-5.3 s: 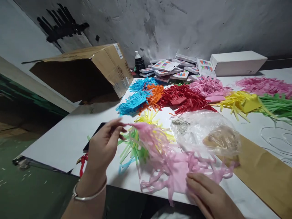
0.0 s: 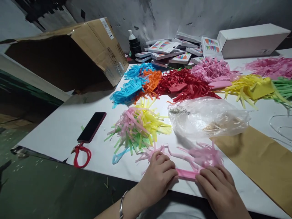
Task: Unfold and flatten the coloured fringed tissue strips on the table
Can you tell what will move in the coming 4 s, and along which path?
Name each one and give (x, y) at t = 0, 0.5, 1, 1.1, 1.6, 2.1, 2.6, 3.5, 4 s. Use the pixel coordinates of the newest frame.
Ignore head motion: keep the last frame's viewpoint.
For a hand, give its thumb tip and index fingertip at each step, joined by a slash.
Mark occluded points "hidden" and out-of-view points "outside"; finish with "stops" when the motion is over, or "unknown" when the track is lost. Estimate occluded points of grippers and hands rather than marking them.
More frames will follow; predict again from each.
pink fringed tissue strip: (186, 174) (183, 173) (183, 174) (187, 175) (188, 174) (190, 181) (193, 189) (192, 189) (196, 188)
left hand: (178, 174)/(177, 176) (178, 169)/(179, 173) (179, 171)/(179, 176) (178, 172)/(179, 176) (179, 168)/(180, 172) (186, 179)/(189, 184) (202, 199)/(191, 197) (174, 141)/(179, 142) (193, 174)/(189, 171)
right hand: (201, 179)/(192, 177) (194, 177)/(186, 176) (196, 178)/(187, 181) (203, 180)/(191, 179) (199, 173)/(195, 176) (200, 184)/(190, 180) (205, 198)/(195, 189) (198, 181)/(196, 189) (203, 179)/(199, 188)

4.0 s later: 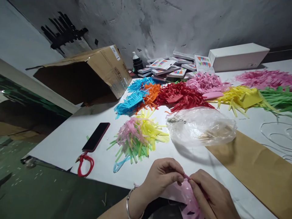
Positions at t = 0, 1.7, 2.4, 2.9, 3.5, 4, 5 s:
pink fringed tissue strip: (188, 192) (130, 126) stops
stack of red fringed tissue: (174, 95) (172, 93) (144, 78) (155, 125) (164, 138) (167, 140) (166, 142)
left hand: (186, 179)/(182, 176) (174, 97)/(174, 95) (131, 53)/(134, 58) (142, 107)/(146, 108) (163, 146)/(162, 132) (166, 144)/(163, 133) (164, 142)/(162, 131)

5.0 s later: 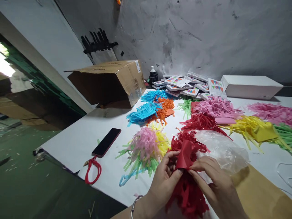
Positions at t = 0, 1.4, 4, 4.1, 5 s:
stack of red fringed tissue: (186, 169) (187, 172) (180, 107) stops
red fringed tissue strip: hidden hidden (226, 150) (222, 156) outside
left hand: (185, 169)/(181, 155) (175, 166)/(181, 156) (218, 158)/(227, 145) (213, 151)/(224, 152) outside
right hand: (193, 170)/(191, 171) (190, 167)/(200, 174) unknown

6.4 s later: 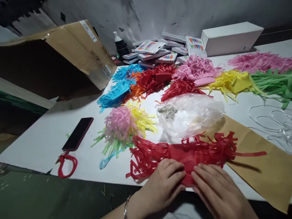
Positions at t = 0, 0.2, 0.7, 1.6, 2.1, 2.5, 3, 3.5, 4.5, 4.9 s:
red fringed tissue strip: (183, 159) (184, 159) (182, 159) (185, 160) (182, 160) (178, 161) (177, 155) (179, 156) (178, 156) (175, 158)
left hand: (184, 185)/(188, 176) (179, 184)/(184, 175) (183, 180)/(183, 173) (171, 169)/(179, 167) (171, 167)/(175, 168) (168, 168)/(174, 165) (167, 150)/(167, 157) (171, 157)/(175, 151) (168, 162)/(176, 155) (166, 157)/(168, 159)
right hand: (206, 187)/(195, 177) (199, 179)/(191, 179) (197, 171)/(188, 170) (201, 170)/(195, 160) (207, 171)/(208, 153) (187, 162)/(182, 165) (187, 150)/(182, 148) (184, 158)/(180, 156) (182, 161)/(177, 160) (185, 155)/(182, 160)

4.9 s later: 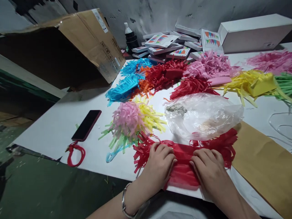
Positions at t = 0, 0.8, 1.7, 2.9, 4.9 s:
red fringed tissue strip: (183, 160) (183, 160) (186, 161) (187, 161) (186, 177)
left hand: (174, 158)/(175, 160) (178, 157)/(181, 160) (178, 161)/(179, 162) (179, 159)/(178, 162) outside/(232, 200)
right hand: (194, 159)/(191, 163) (189, 161)/(182, 161) (196, 158)/(192, 156) (198, 158)/(194, 160) (243, 202)/(237, 186)

